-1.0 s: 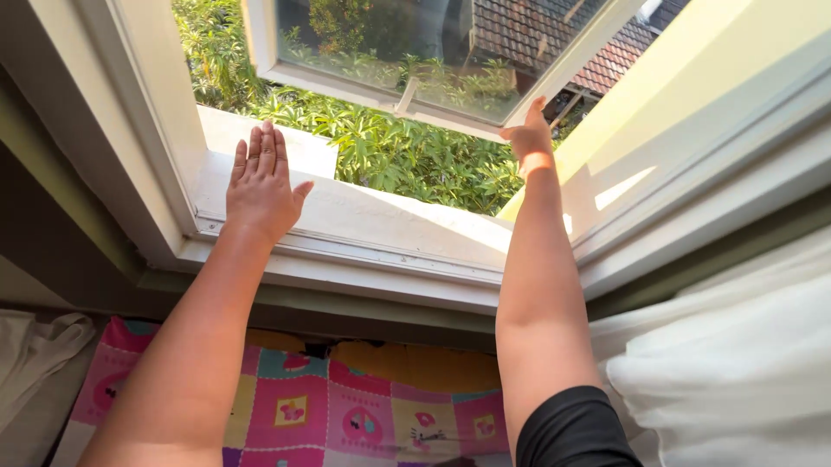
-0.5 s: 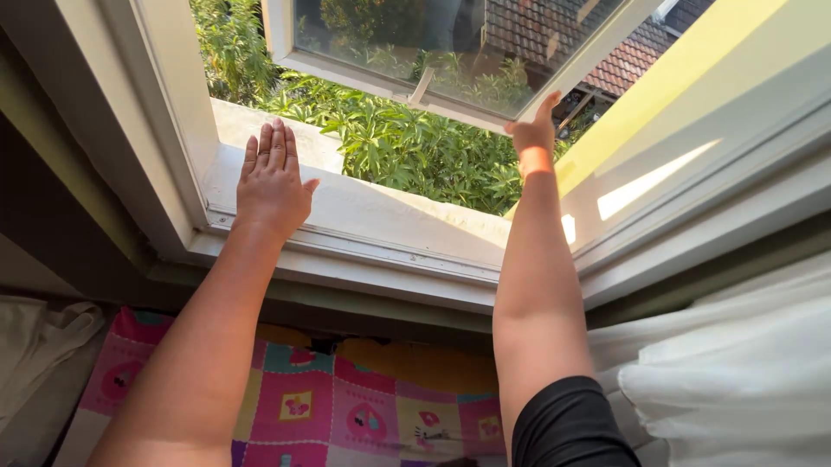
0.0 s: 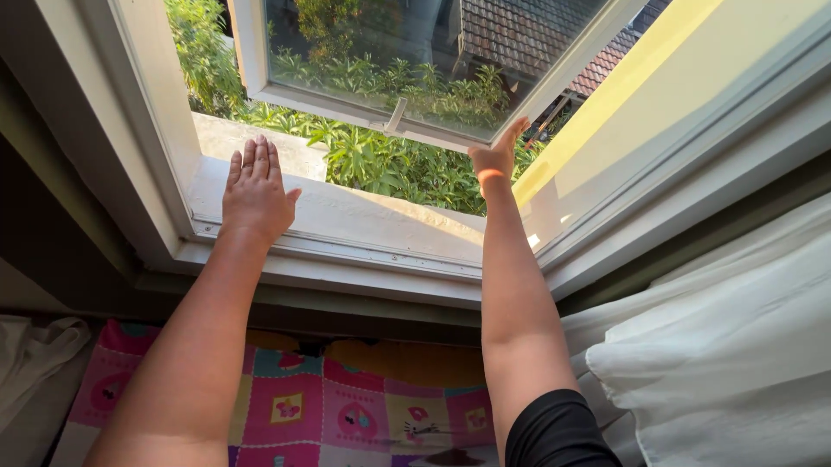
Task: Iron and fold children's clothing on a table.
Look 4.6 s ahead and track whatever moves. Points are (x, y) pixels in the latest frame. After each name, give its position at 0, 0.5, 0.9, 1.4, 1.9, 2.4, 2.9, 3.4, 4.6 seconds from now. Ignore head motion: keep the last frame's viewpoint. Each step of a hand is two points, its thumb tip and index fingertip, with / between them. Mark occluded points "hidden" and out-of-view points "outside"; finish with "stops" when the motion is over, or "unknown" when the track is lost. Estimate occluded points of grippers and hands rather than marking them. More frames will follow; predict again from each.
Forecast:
white-framed glass window sash: (415, 54) (415, 90) (419, 143) hidden hidden hidden hidden hidden hidden
left hand: (297, 188)/(268, 140) (298, 267)/(295, 249) outside outside outside outside outside outside (318, 445)/(309, 433)
right hand: (471, 146)/(529, 115) (482, 176)/(538, 138) outside/(417, 449) outside outside outside outside outside outside

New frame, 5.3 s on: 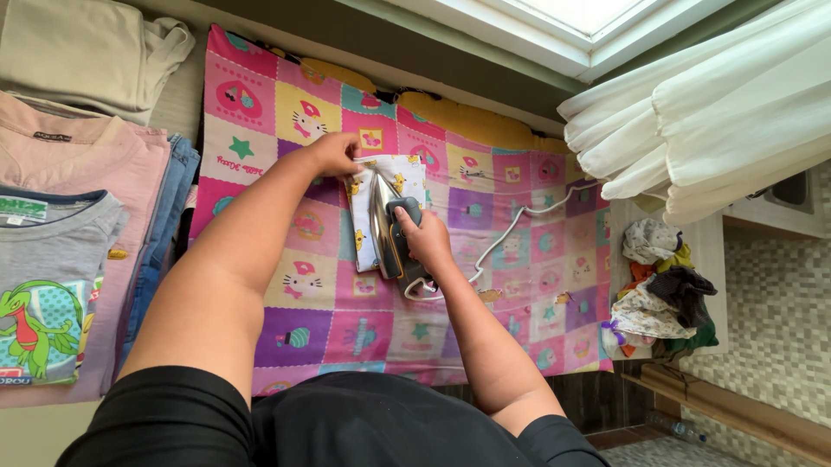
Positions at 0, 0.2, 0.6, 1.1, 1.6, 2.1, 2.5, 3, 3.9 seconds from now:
folded white baby garment with yellow prints: (386, 208) (385, 202) (391, 205) (391, 205) (383, 208) (388, 224) (393, 224) (396, 226) (388, 253)
gray electric clothes iron: (393, 224) (388, 225) (364, 199) (361, 212) (403, 236) (434, 218) (447, 225) (461, 226) (519, 262)
left hand: (364, 174)/(357, 159) (357, 154)/(354, 146) (318, 153)/(313, 147) (303, 197)/(301, 195) (356, 204)/(350, 182) (398, 247)/(377, 216) (401, 250)/(379, 219) (393, 274)/(358, 256) (337, 318)/(334, 312)
right hand: (396, 208)/(406, 227) (391, 213)/(404, 229) (361, 168)/(381, 184) (355, 184)/(377, 195) (401, 223)/(423, 232) (433, 193)/(453, 202) (442, 200)/(461, 204) (453, 210)/(475, 207) (407, 281)/(396, 258)

